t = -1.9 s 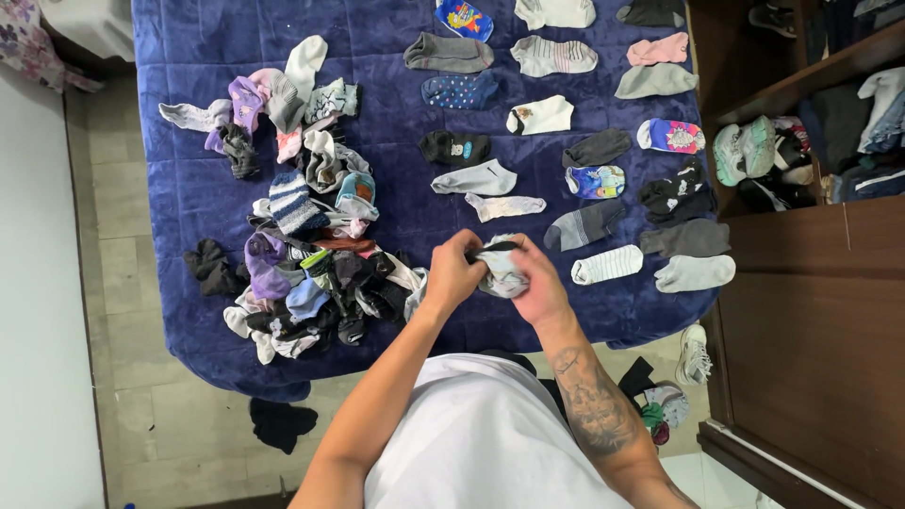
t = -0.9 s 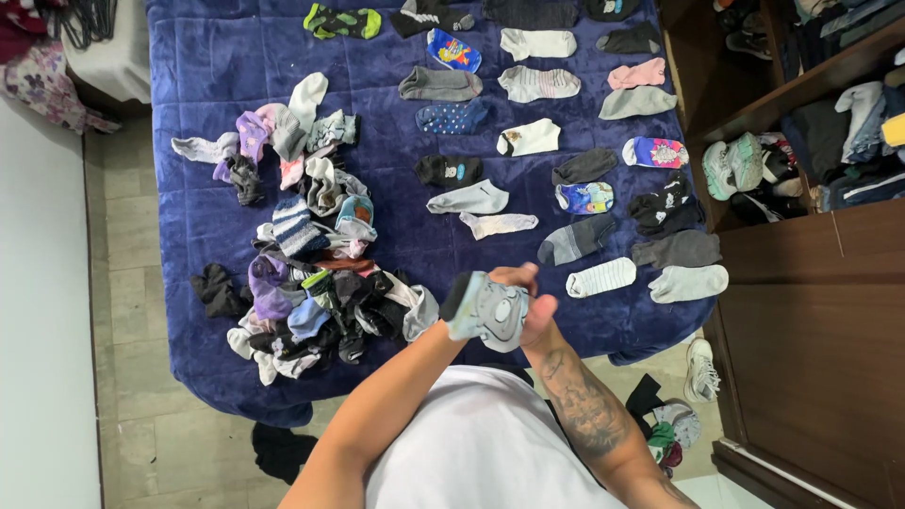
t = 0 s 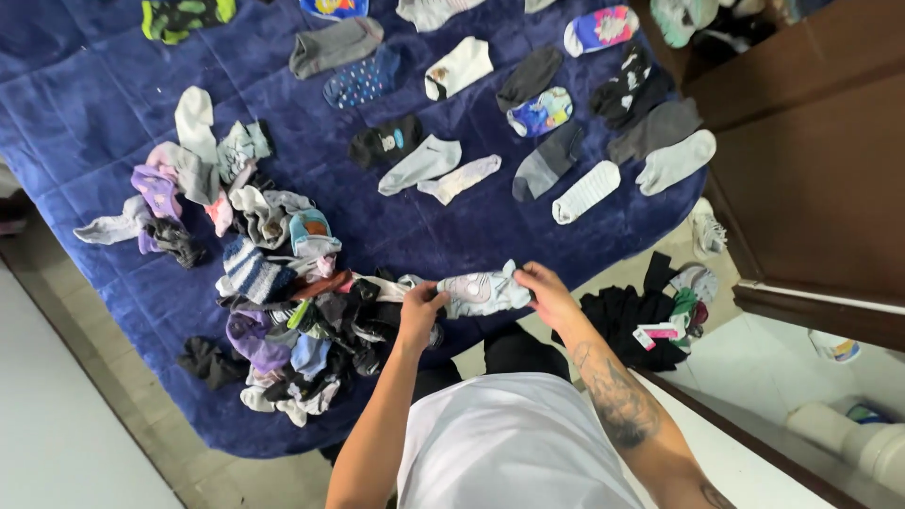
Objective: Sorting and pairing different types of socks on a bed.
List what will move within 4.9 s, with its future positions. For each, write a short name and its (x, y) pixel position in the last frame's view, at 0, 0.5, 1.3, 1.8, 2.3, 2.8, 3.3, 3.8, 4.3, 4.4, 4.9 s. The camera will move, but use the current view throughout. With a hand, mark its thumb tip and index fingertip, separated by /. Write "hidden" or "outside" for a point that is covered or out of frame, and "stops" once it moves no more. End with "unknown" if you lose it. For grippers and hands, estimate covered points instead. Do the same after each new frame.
pale gray cartoon sock with black cuff: (481, 293) (461, 208) stops
light gray sports sock: (399, 299) (399, 299) (466, 295) (467, 291) (507, 303) (515, 285) (502, 236) (444, 164) (420, 152) (410, 124) (468, 170)
light gray sports sock with black logo: (421, 165) (421, 165) (421, 165) (421, 165) (421, 165) (421, 165) (421, 165) (421, 165) (397, 147) (406, 129) (469, 169)
left hand: (448, 294)/(447, 288) (410, 312)/(404, 305) (455, 299)/(451, 291) (446, 309)/(431, 297) (512, 323)/(513, 316) (492, 249)/(497, 264) (464, 203)/(491, 206) (418, 158)/(424, 162) (430, 127)/(421, 133) (441, 114)/(429, 124) (498, 192)/(485, 196)
right hand: (515, 272)/(519, 277) (505, 218)/(504, 223) (476, 302)/(467, 299) (487, 292)/(482, 294) (522, 266)/(518, 271) (532, 268)/(514, 267) (541, 210)/(501, 219) (472, 129)/(463, 122) (419, 134)/(417, 130) (434, 130)/(428, 137) (499, 190)/(485, 188)

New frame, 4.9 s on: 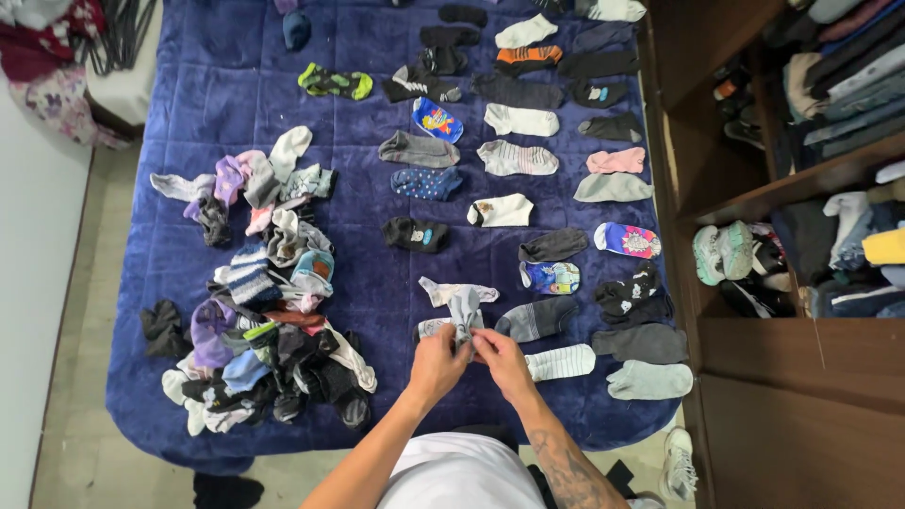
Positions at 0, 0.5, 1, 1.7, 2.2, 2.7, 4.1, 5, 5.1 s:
light gray sports sock: (464, 310) (446, 374) (443, 424) (426, 422) (416, 383) (326, 39) outside hidden hidden
light gray sports sock with black logo: (464, 310) (447, 370) (444, 422) (427, 422) (417, 383) (325, 33) outside hidden hidden
black sock with blue and white motif: (414, 233) (414, 233) (414, 233) (414, 233) (414, 233) (414, 233) (426, 250) (445, 377) (446, 382)
black sock with blue and white motif: (598, 93) (598, 93) (598, 93) (598, 93) (598, 93) (598, 93) (432, 233) (443, 380) (444, 386)
left hand: (469, 344)/(458, 341) (442, 395)/(433, 390) (427, 393)/(432, 386) (431, 377)/(428, 384) (417, 353)/(405, 347) (384, 278)/(383, 292) (434, 239)/(436, 239) (441, 384)/(438, 390) (442, 393)/(439, 396)
right hand: (476, 341)/(468, 333) (458, 387)/(458, 381) (466, 393)/(449, 396) (453, 380)/(435, 391) (428, 354)/(418, 363) (425, 142)/(407, 134) (430, 241)/(438, 239) (439, 405)/(448, 395) (427, 409)/(445, 391)

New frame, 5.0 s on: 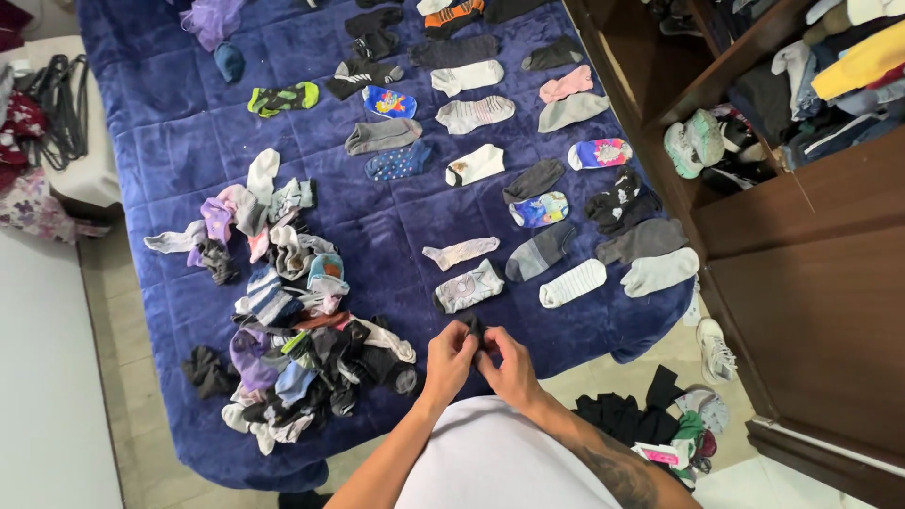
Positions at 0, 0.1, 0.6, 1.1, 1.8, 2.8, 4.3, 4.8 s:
black sock with blue and white motif: (474, 334) (476, 339) (479, 347) (486, 364) hidden hidden hidden hidden
black sock with blue and white motif: (474, 334) (476, 338) (479, 347) (485, 363) hidden hidden hidden hidden
cream sock with pink toe: (386, 338) (386, 338) (386, 338) (386, 338) (386, 338) (390, 307) (383, 228) (383, 228)
black sock with thin white stripes: hidden hidden hidden hidden hidden hidden (440, 339) (480, 349)
left hand: (473, 333)/(472, 341) (477, 339)/(475, 343) (486, 360)/(479, 355) (464, 350)/(468, 337) (407, 364)/(407, 362) (358, 369)/(353, 381) (409, 364)/(410, 358) (444, 356)/(444, 354)
right hand: (478, 351)/(483, 340) (468, 360)/(479, 338) (478, 365)/(481, 360) (505, 332)/(488, 333) (473, 275)/(468, 268) (399, 306)/(396, 310) (471, 325)/(466, 318) (513, 345)/(505, 337)

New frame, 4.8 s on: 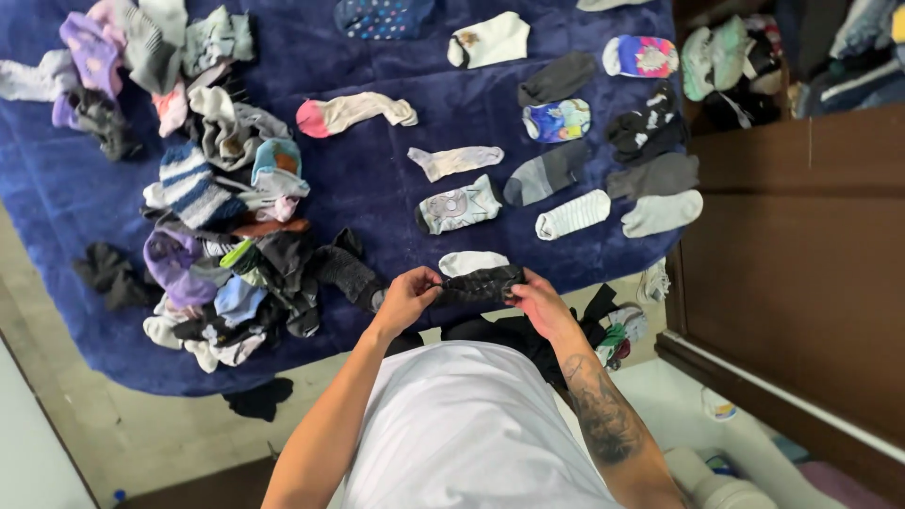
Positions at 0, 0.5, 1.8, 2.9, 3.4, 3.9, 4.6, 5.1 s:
black sock with thin white stripes: (478, 287) (519, 299) (519, 276) (503, 353) (499, 287) (486, 244) (470, 236) (470, 236)
white sock with thin black stripes: (573, 215) (573, 215) (573, 215) (573, 215) (573, 215) (579, 207) (559, 231) (568, 304)
light gray ankle sock with small emblem: (472, 262) (488, 345) (378, 260) stops
left hand: (438, 290)/(437, 287) (485, 274)/(503, 315) (491, 267)/(484, 263) (543, 261)/(554, 300) (466, 267)/(464, 261) (459, 250)/(451, 241) (536, 217)/(544, 209) (609, 216)/(609, 247)
right hand: (515, 287)/(506, 276) (557, 280)/(555, 277) (562, 271)/(550, 271) (547, 346)/(493, 335) (520, 285)/(503, 275) (541, 222)/(553, 219) (595, 216)/(581, 211) (596, 275)/(544, 297)

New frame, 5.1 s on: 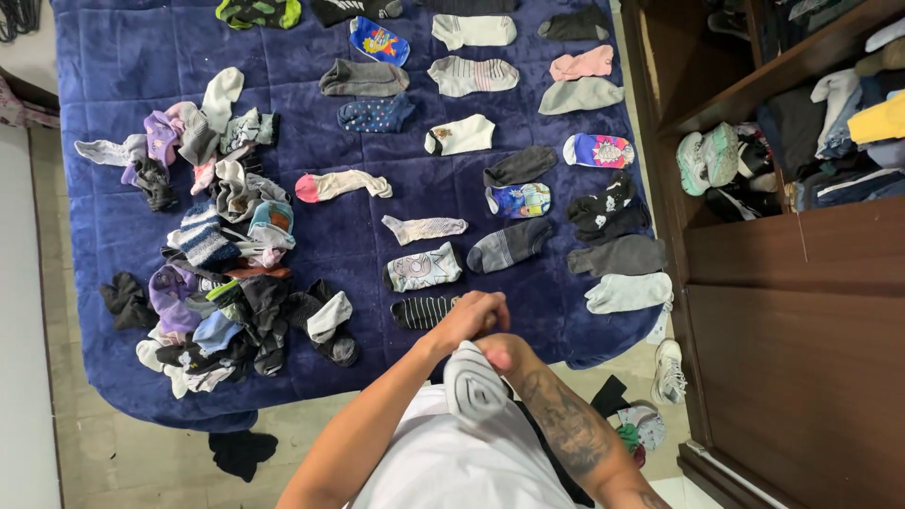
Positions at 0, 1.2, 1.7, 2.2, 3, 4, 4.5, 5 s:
white sock with thin black stripes: (475, 382) (516, 310) (541, 288) (551, 284) stops
light gray ankle sock with small emblem: (330, 315) (330, 315) (317, 317) (354, 286) (352, 280) (381, 256) (386, 271) (423, 314)
left hand: (500, 298)/(501, 327) (473, 310)/(476, 309) (341, 322)/(329, 300) (334, 296)/(349, 296) (329, 305)/(302, 274) (336, 277)/(322, 255) (360, 250)/(362, 253) (410, 277)/(418, 273)
right hand: (507, 356)/(462, 373) (555, 293)/(551, 293) (568, 286)/(588, 286) (378, 292)/(375, 279) (367, 270)/(358, 265) (411, 248)/(403, 233) (401, 266)/(382, 267) (470, 274)/(432, 277)

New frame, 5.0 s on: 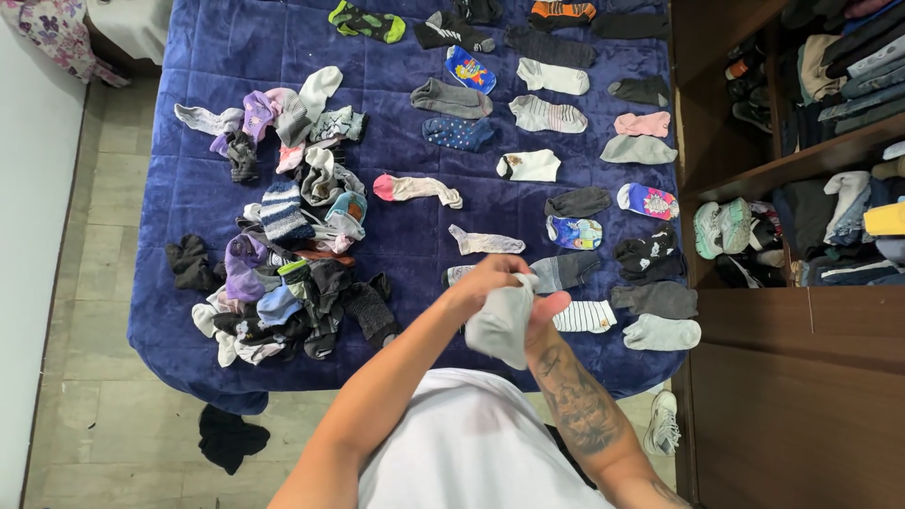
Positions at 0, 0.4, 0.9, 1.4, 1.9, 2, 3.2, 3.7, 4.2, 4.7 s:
cream sock with pink toe: (417, 188) (417, 188) (417, 188) (417, 188) (417, 188) (417, 188) (405, 153) (384, 144) stops
light gray ankle sock with small emblem: (502, 322) (515, 295) (485, 272) (478, 246) (491, 247) (491, 255) (495, 184) stops
charcoal sock with gray toe: (372, 312) (372, 312) (372, 312) (372, 312) (372, 312) (372, 312) (372, 312) (380, 305) (420, 296) (477, 308)
left hand: (523, 282)/(528, 280) (484, 274)/(499, 265) (447, 267)/(451, 268) (403, 253)/(411, 258) (433, 251)/(437, 255) (440, 258)/(440, 260) (391, 339)/(388, 340) (400, 324)/(392, 326) (421, 338)/(419, 333) (371, 290)/(364, 298)
right hand: (549, 291)/(508, 289) (576, 283)/(496, 271) (511, 262)/(516, 256) (558, 236)/(556, 213) (559, 235)/(556, 224) (550, 243)/(550, 237) (434, 152)/(433, 151) (437, 234)/(435, 236) (428, 276)/(422, 269) (499, 309)/(491, 301)

